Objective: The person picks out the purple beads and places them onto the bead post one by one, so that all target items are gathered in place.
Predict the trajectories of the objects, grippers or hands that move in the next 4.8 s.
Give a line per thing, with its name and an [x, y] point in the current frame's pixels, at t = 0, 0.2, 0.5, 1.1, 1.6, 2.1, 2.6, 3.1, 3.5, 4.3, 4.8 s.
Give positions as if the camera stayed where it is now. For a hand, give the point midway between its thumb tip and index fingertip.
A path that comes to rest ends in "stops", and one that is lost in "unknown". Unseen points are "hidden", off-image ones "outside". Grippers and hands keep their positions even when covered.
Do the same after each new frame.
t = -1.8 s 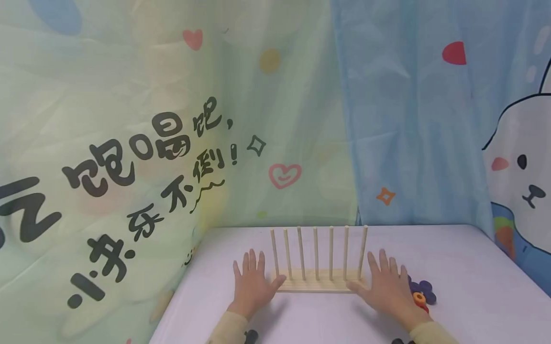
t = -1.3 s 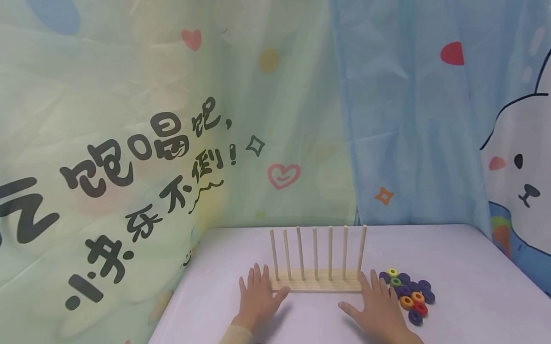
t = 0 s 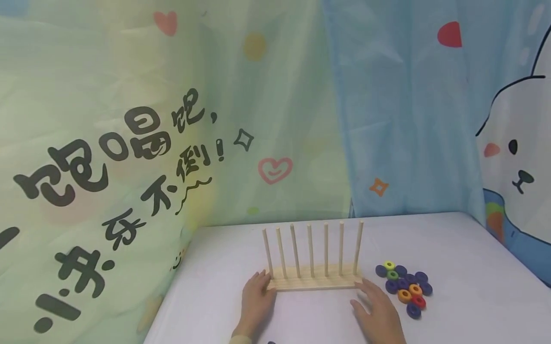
purple ring bead: [414, 311] [414, 311] [414, 311] [414, 311] [411, 310] [403, 306] [390, 303] [384, 298] [380, 299] [366, 289] [349, 285]
right hand: [358, 287] [370, 286] [396, 284] [421, 298] [415, 302] [405, 302] [393, 298] [387, 294] [382, 294] [369, 286] [352, 281]

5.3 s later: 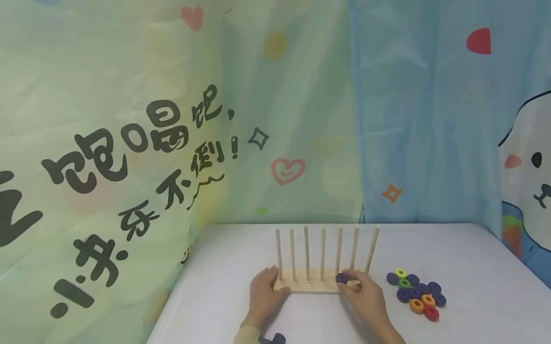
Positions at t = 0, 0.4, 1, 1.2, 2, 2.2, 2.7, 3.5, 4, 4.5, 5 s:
purple ring bead: [342, 278] [331, 270] [303, 259] [297, 254] [288, 241] [286, 236] [286, 229] [281, 225] [279, 227] [280, 228] [280, 277]
right hand: [345, 275] [334, 267] [308, 258] [302, 252] [292, 239] [292, 235] [291, 228] [286, 224] stops

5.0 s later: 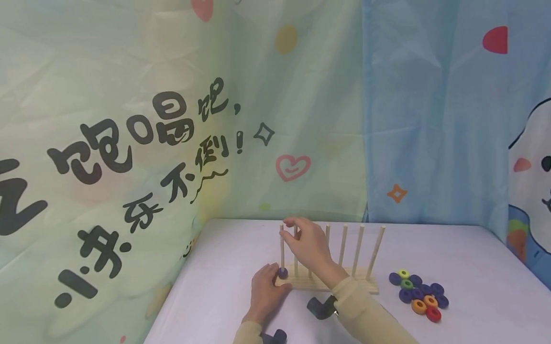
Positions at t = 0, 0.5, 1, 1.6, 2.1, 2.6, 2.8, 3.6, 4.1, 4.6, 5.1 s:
purple ring bead: [405, 296] [405, 296] [405, 296] [405, 296] [405, 296] [405, 296] [405, 296] [405, 296] [406, 296] [397, 300] [390, 299]
right hand: [289, 225] [294, 222] [309, 235] [337, 264] [357, 278] [373, 283] [383, 286] [411, 289] [412, 290] [399, 293] [390, 294]

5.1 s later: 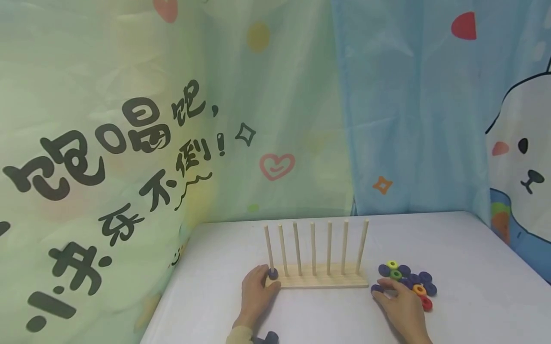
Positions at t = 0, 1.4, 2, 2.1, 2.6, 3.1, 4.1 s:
purple ring bead: [377, 290] [369, 286] [355, 288] [353, 289] [346, 290] [332, 293] [317, 296]
right hand: [380, 283] [372, 283] [358, 284] [358, 284] [350, 287] [336, 288] [321, 292]

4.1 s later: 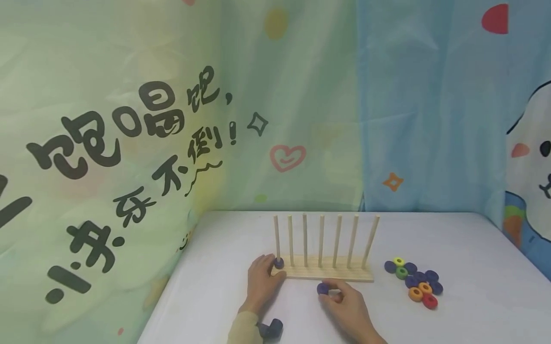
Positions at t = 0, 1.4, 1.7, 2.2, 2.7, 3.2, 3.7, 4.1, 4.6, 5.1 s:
purple ring bead: [323, 289] [307, 261] [309, 250] [302, 237] [292, 226] [286, 215] [281, 208] [278, 207] [277, 211] [277, 216]
right hand: [327, 285] [311, 259] [313, 248] [307, 237] [296, 225] [289, 214] [285, 206] [283, 207] [282, 210] [282, 214]

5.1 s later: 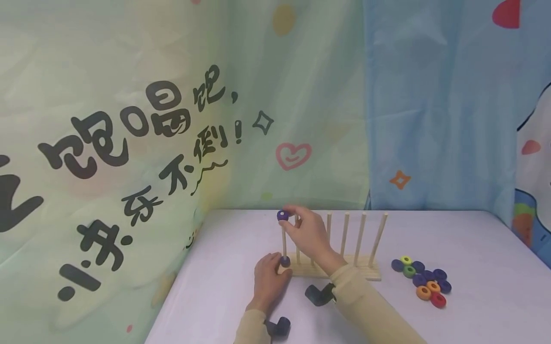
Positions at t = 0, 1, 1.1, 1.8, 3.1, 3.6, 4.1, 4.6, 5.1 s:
purple ring bead: [282, 215] [285, 257] stops
right hand: [288, 213] [299, 215] [303, 220] [324, 245] [359, 276] [374, 275] [392, 269] [419, 270] [445, 272]

